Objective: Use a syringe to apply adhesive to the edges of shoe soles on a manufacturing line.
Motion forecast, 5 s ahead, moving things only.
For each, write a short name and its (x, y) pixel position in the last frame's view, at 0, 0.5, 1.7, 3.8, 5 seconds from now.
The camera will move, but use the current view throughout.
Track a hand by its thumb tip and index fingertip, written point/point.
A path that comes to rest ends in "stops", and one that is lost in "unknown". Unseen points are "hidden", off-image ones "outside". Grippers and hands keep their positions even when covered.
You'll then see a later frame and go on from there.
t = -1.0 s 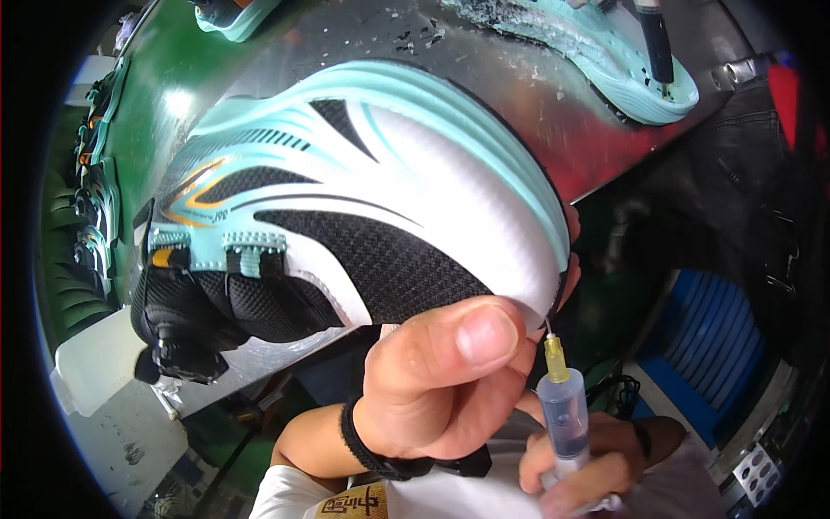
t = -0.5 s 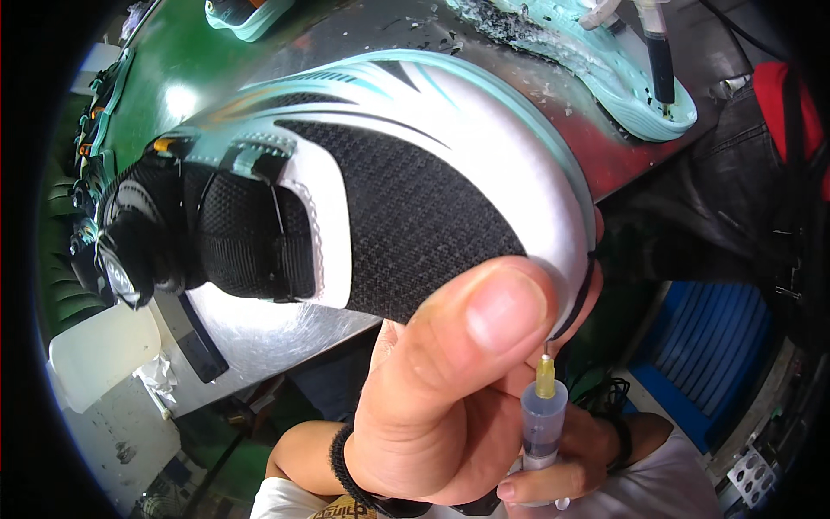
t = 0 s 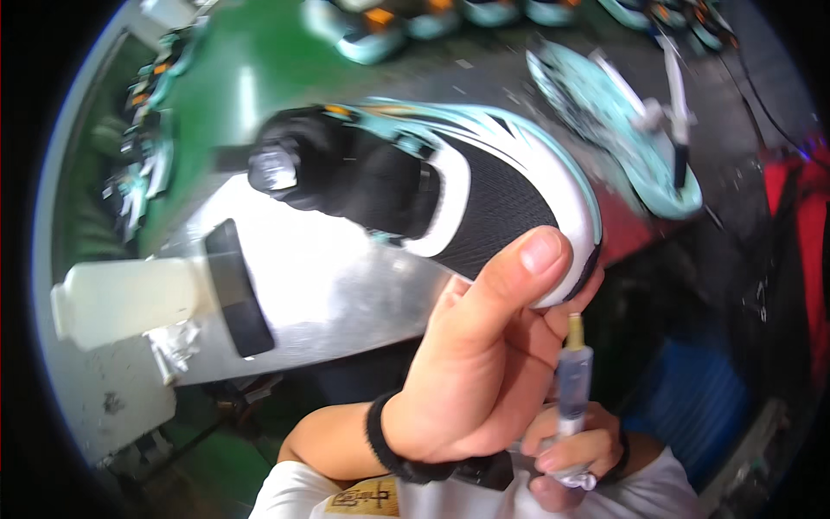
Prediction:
black, white and teal sneaker: (434, 195) (176, 117) stops
black, white and teal sneaker: (355, 29) (355, 29) (386, 220) (299, 297) (298, 346)
clear syringe with yellow needle: (573, 387) (594, 228) (630, 308) (488, 374) (460, 345)
left hand: (503, 232)/(543, 206) (258, 53)/(219, 62) (415, 86)/(393, 54) (118, 173)/(184, 128) (241, 404)/(208, 373)
right hand: (530, 484)/(545, 455) (557, 325)/(584, 253) (638, 460)/(638, 411) (561, 429)/(542, 415) (537, 396)/(505, 383)

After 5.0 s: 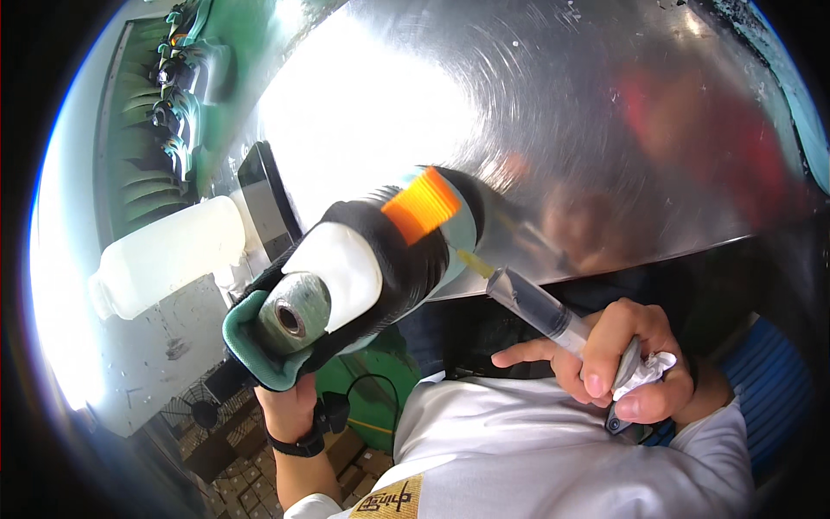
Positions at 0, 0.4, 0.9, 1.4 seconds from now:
black, white and teal sneaker: (363, 272) (379, 283) (373, 248) (395, 264)
clear syringe with yellow needle: (545, 313) (549, 321) (554, 384) (587, 427)
left hand: (289, 347)/(259, 313) (378, 408)/(366, 351) (422, 426)/(439, 337) (451, 441)/(485, 347)
right hand: (629, 408)/(595, 386) (648, 428)/(609, 394) (607, 496)/(584, 471) outside

